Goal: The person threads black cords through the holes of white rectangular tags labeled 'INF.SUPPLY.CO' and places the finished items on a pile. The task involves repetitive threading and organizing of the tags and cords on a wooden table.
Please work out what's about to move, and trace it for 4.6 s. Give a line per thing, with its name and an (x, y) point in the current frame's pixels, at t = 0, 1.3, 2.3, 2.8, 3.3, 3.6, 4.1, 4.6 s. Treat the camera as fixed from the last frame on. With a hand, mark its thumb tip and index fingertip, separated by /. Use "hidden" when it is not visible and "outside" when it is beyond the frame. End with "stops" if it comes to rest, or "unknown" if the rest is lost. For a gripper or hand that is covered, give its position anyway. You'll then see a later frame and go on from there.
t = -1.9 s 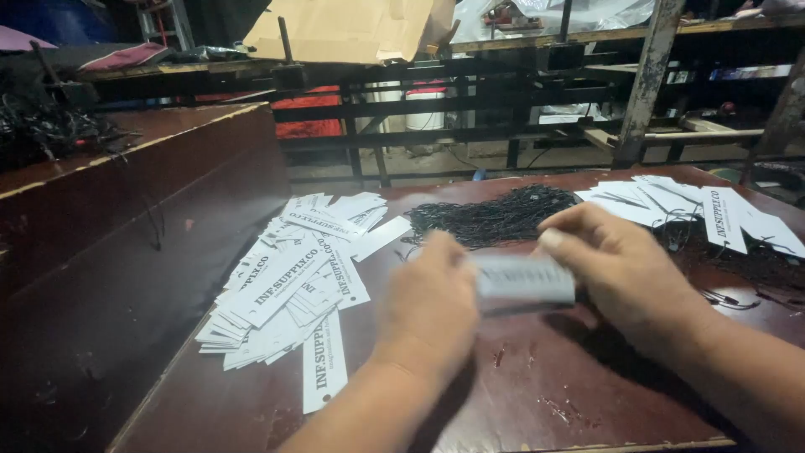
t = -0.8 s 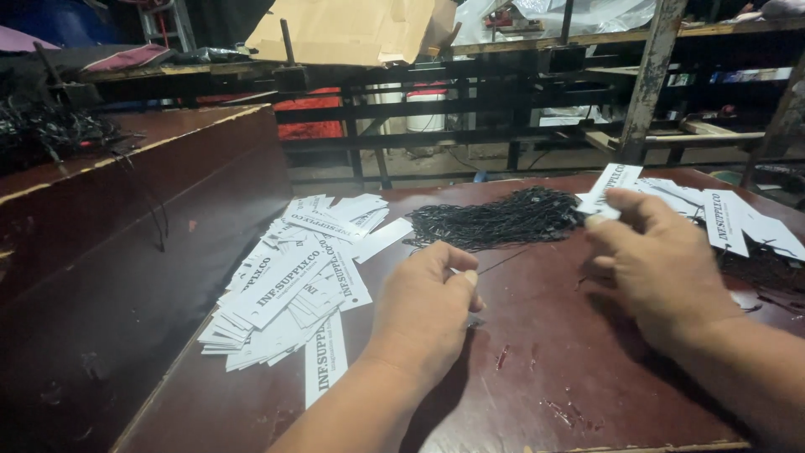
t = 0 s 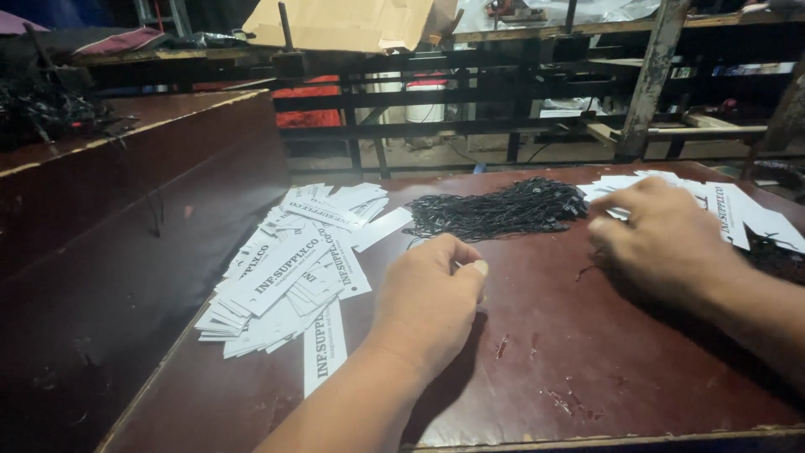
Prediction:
white INF.SUPPLY.CO tag: (284, 271) (284, 271) (284, 271) (284, 271) (284, 271) (284, 271) (284, 271) (284, 247)
black cord: hidden hidden (468, 321) (521, 263) (509, 253) (514, 252) hidden hidden
left hand: (473, 270)/(483, 278) (477, 266)/(482, 276) (437, 234)/(453, 222) (471, 247)/(482, 255) (505, 253)/(496, 280) (511, 248)/(504, 285) (302, 256)/(268, 268) (276, 259)/(260, 274)
right hand: (595, 220)/(591, 216) (578, 240)/(590, 253) (623, 214)/(629, 232) (574, 241)/(578, 231) (503, 278)/(517, 267) (506, 273)/(533, 277) (523, 253)/(528, 272) (523, 257)/(529, 273)

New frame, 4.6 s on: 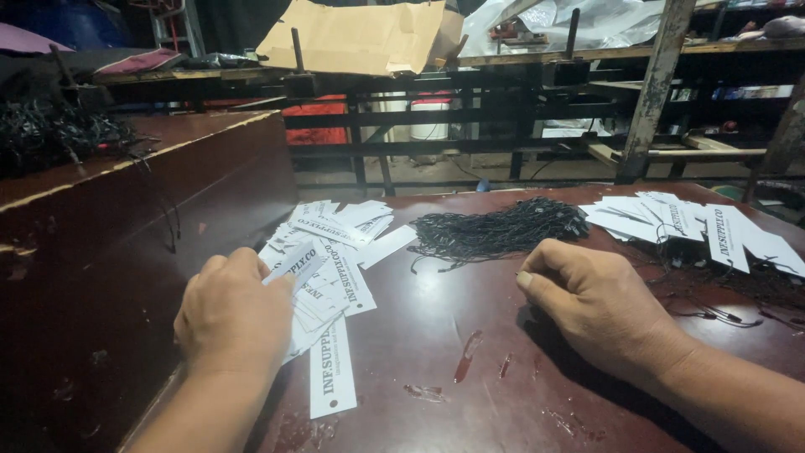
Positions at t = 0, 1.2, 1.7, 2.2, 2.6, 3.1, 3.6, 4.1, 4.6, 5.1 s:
white INF.SUPPLY.CO tag: (292, 266) (286, 238) (289, 226) (354, 247) (507, 296) (552, 282) (522, 318) (521, 322) (529, 338) (537, 346)
left hand: (283, 277)/(267, 291) (259, 245)/(254, 273) (270, 242)/(264, 260) (326, 261)/(339, 272) (490, 285)/(493, 268) (535, 235)/(509, 228) (522, 261)/(523, 260) (522, 265)/(534, 277) (512, 277)/(515, 294) (504, 276)/(503, 292)
right hand: (524, 278)/(530, 294) (527, 275)/(531, 292) (526, 277)/(531, 293) (525, 275)/(531, 296) (529, 271)/(541, 280) (539, 259)/(553, 279) (529, 273)/(528, 287) (531, 272)/(533, 289) (522, 282)/(527, 300) (532, 280)/(522, 305)

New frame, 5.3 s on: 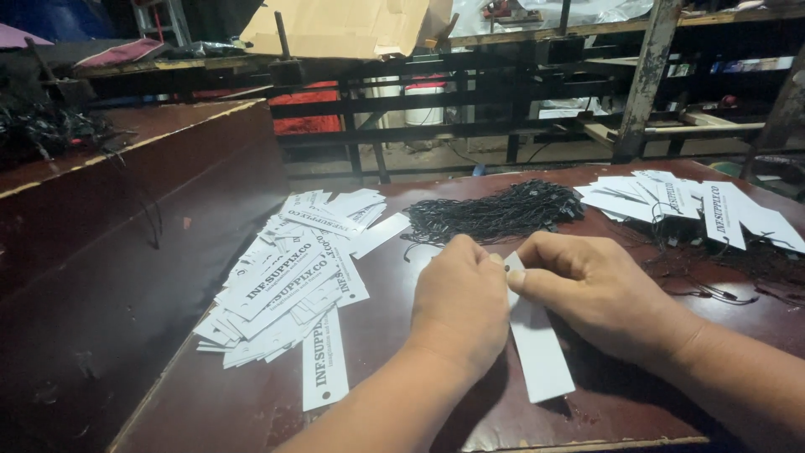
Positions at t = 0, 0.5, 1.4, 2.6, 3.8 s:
white INF.SUPPLY.CO tag: (536, 331) (560, 271) (491, 309) (498, 299) (525, 287)
black cord: (507, 267) (540, 230) (400, 314) (410, 308) (410, 288)
left hand: (487, 258)/(489, 279) (391, 249)/(401, 231) (324, 233)/(342, 242) (269, 244)/(289, 237) (296, 234)/(316, 240)
right hand: (511, 278)/(509, 291) (560, 235)/(550, 244) (485, 338)/(489, 331) (505, 363)/(479, 339) (543, 298)/(543, 284)

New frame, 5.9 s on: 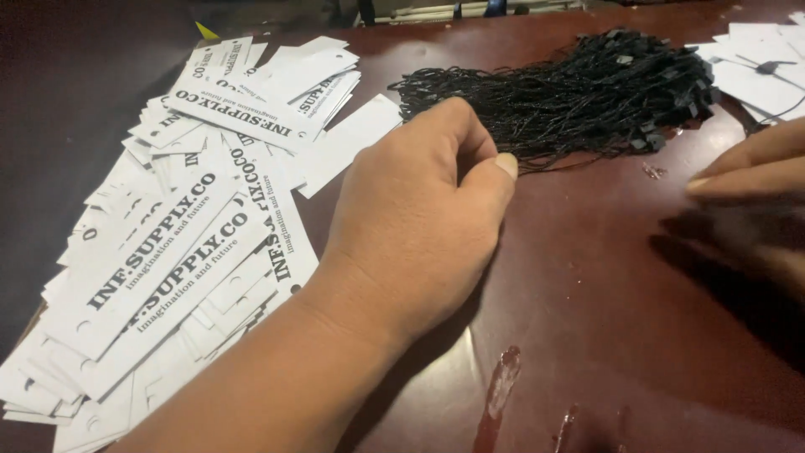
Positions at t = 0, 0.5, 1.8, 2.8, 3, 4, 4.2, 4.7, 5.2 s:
left hand: (498, 162)/(485, 193) (419, 138)/(416, 132) (501, 192)/(500, 204) stops
right hand: (678, 229)/(704, 181) (640, 166)/(630, 136) (656, 179)/(647, 165) (656, 181)/(643, 175) (656, 184)/(644, 174) (652, 186)/(649, 178) (653, 183)/(647, 177) (650, 183)/(656, 186) (641, 183)/(662, 186)

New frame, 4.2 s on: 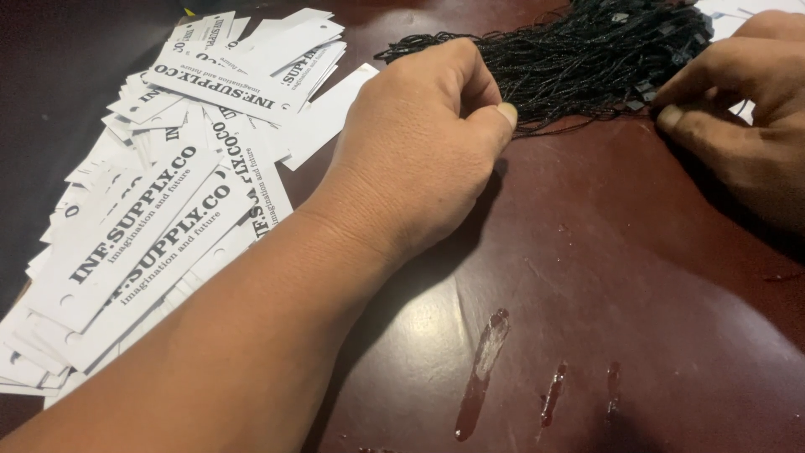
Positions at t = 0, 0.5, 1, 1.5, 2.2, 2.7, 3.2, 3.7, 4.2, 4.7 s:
black cord: hidden (615, 119) (615, 119) (621, 117) (618, 114) (628, 108) (642, 114) (651, 106) (625, 124) (658, 107)
left hand: (491, 117)/(490, 130) (489, 114)/(489, 131) (494, 115)/(488, 132) (495, 115)/(488, 130) (489, 118)/(492, 132) (510, 91)/(508, 104) (559, 114)/(557, 123) (560, 115)/(558, 124) (604, 126)/(610, 71) (626, 110)/(595, 117)
right hand: (664, 107)/(657, 99) (660, 107)/(667, 110) (650, 108)/(674, 110) (665, 94)/(699, 138) (688, 103)/(649, 115) (686, 118)/(684, 69) (685, 98)/(668, 83) (689, 87)/(686, 80) (660, 126)/(662, 107) (689, 110)/(694, 97)

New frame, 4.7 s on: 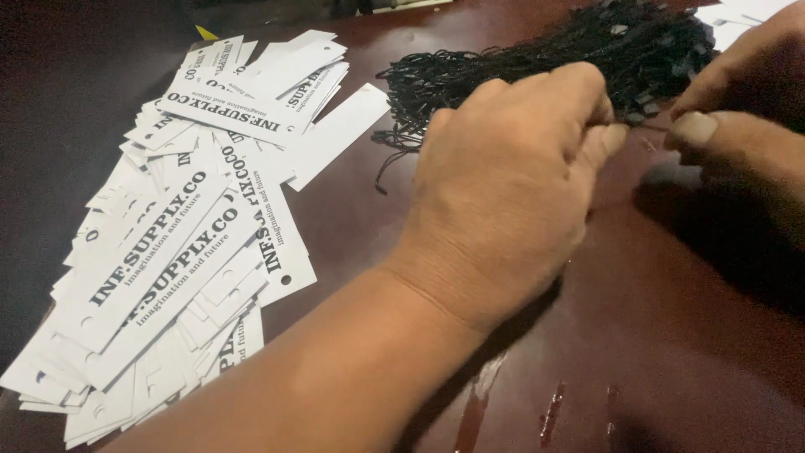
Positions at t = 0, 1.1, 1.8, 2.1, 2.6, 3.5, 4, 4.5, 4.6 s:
white INF.SUPPLY.CO tag: (147, 244) (147, 244) (147, 244) (147, 244) (147, 244) (147, 244) (147, 244) (161, 199) (154, 194)
black cord: (648, 126) (712, 110) (624, 192) hidden hidden (578, 216) (575, 222) stops
left hand: (612, 133)/(582, 140) (397, 44)/(381, 94) (612, 160)/(573, 191) (629, 169)/(590, 206) (651, 163)/(608, 213) (298, 92)/(317, 90) (205, 180)/(161, 184) (197, 196)/(145, 191) (185, 184)/(144, 175)
right hand: (683, 125)/(688, 112) (762, 131)/(742, 108) (631, 230)/(628, 201) (620, 215)/(639, 175) (633, 201)/(640, 206) (662, 168)/(643, 186) (641, 180)/(630, 217) (624, 179)/(608, 223) (622, 178)/(603, 226)

